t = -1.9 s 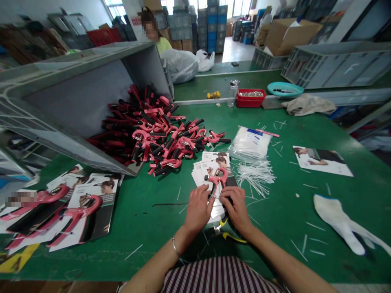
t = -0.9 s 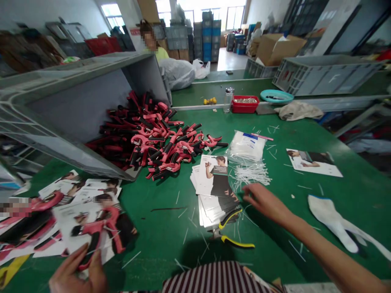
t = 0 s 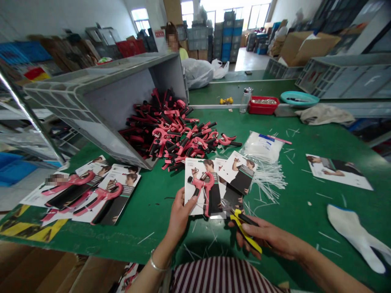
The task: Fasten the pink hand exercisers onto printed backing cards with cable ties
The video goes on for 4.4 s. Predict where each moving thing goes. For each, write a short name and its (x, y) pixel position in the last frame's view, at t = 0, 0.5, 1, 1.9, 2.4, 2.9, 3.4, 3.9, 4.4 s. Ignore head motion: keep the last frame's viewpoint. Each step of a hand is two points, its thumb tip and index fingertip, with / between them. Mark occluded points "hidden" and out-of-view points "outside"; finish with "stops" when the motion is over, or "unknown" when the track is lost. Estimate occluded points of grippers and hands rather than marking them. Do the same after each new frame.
pink hand exerciser tied on a printed card: (203, 187) (211, 191) (212, 191) (204, 172) (155, 185) (99, 201) stops
yellow and black cutting pliers: (240, 221) (234, 218) (230, 213) (222, 208) (231, 236) (235, 238) stops
printed backing card: (239, 172) (239, 172) (239, 172) (239, 172) (239, 172) (239, 172) (236, 166) (228, 171) (201, 188)
white cable tie: hidden hidden hidden hidden hidden hidden (289, 150) (260, 167) (214, 195)
left hand: (196, 196)/(191, 187) (202, 200)/(199, 185) (201, 198)/(200, 186) (202, 191)/(197, 182) unknown
right hand: (243, 225)/(233, 226) (238, 220)/(230, 222) (231, 219)/(231, 221) (221, 215)/(219, 202) (240, 260)/(230, 229) (260, 171)/(260, 171) (298, 144)/(306, 142) (265, 164)/(262, 163) (215, 189)/(215, 191)

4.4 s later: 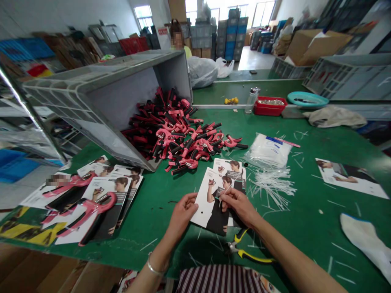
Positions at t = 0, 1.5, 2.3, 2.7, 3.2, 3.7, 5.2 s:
printed backing card: (214, 201) (220, 206) (219, 184) (220, 179) (219, 176) (222, 173) (230, 177)
white cable tie: (221, 201) (237, 196) (226, 181) (221, 178) (220, 176) (222, 174) hidden
left hand: (200, 205)/(199, 195) (216, 206)/(217, 207) (213, 194)/(217, 196) (211, 186)/(214, 179) (213, 184)/(216, 181) (218, 181)/(222, 176) (220, 178)/(221, 172)
right hand: (223, 196)/(222, 197) (224, 201)/(222, 201) (225, 184)/(222, 184) (225, 178)/(222, 179) (225, 178)/(219, 179) (226, 179)/(222, 176) (227, 181)/(225, 181)

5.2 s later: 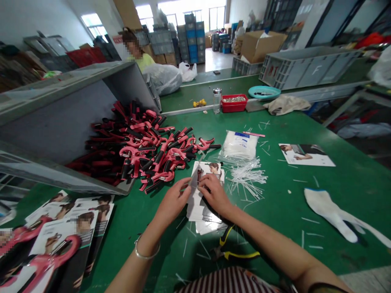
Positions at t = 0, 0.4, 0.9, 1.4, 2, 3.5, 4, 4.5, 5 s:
printed backing card: (195, 186) (184, 182) (199, 192) (207, 207) (208, 203) (215, 218) (213, 218) (213, 223) (205, 199)
white cable tie: hidden hidden (246, 167) (218, 197) (205, 187) (209, 192) (211, 200) (203, 207) hidden
left hand: (191, 187)/(193, 179) (174, 187)/(177, 181) (185, 194)/(184, 188) (197, 182)/(200, 186) (198, 174)/(200, 176) (197, 207)/(201, 208) (198, 208)/(200, 206) (198, 201)/(197, 199) (199, 212)/(194, 210)
right hand: (200, 187)/(197, 188) (239, 186)/(237, 186) (249, 168)/(248, 167) (214, 192)/(209, 189) (204, 187)/(200, 187) (200, 193)/(200, 193) (200, 198)/(200, 196) (196, 204)/(198, 204) (211, 150)/(207, 144)

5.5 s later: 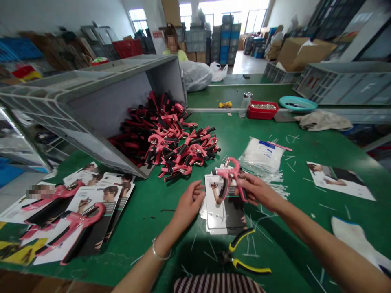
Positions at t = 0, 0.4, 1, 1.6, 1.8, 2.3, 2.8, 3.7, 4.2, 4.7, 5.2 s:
pink and black hand exerciser: (230, 176) (223, 206) (227, 207) (224, 208) (224, 205) (222, 204) (222, 203) (223, 202) (224, 200) stops
left hand: (202, 193)/(200, 182) (216, 203)/(218, 200) (228, 196)/(226, 196) (223, 195)/(223, 195) (225, 200)/(228, 201) (223, 198)/(226, 198) (222, 198)/(226, 199) (224, 194)/(223, 195) (218, 208)/(222, 206) (211, 214)/(211, 216) (219, 215)/(219, 212)
right hand: (239, 180)/(234, 180) (232, 208)/(232, 203) (235, 201)/(234, 196) (230, 221)/(226, 217) (229, 214)/(225, 212) (225, 208)/(223, 209) (223, 208)/(223, 211) (226, 201)/(224, 197) (233, 202)/(228, 197) (228, 214)/(228, 211) (219, 213)/(219, 214)

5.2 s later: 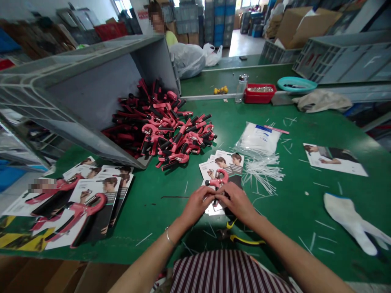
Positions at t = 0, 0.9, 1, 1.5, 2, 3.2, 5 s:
pink utility knife: (278, 129) (278, 129) (278, 129) (278, 129) (278, 129) (278, 129) (193, 162)
left hand: (217, 197)/(217, 194) (217, 196)/(216, 196) (217, 196)/(216, 195) (219, 199)/(219, 198) (219, 201)/(220, 203) (223, 204)/(220, 192) (212, 191)/(209, 184)
right hand: (217, 195)/(217, 196) (223, 198)/(219, 199) (225, 197)/(222, 199) (224, 198)/(223, 201) (224, 199)/(223, 201) (223, 196)/(221, 197) (203, 169)/(201, 168)

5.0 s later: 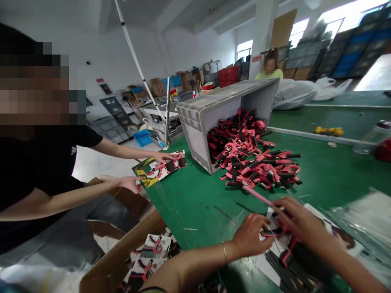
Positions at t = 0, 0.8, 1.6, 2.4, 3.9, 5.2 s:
yellow and black cutting pliers: hidden outside outside outside (306, 274) (278, 258)
printed backing card: (290, 244) (271, 233) (277, 234) (284, 245) (225, 211) (202, 213)
pink and black hand exerciser: hidden (273, 227) (280, 232) (286, 242) (224, 207) (201, 209)
pink utility knife: (261, 198) (206, 207) stops
left hand: (270, 243)/(269, 232) (255, 227)/(252, 223) (270, 235)/(267, 223) (274, 240)/(269, 229) (214, 214)/(213, 205) (162, 269)/(157, 277)
right hand: (271, 211)/(268, 209) outside outside outside (300, 285)/(311, 268) outside

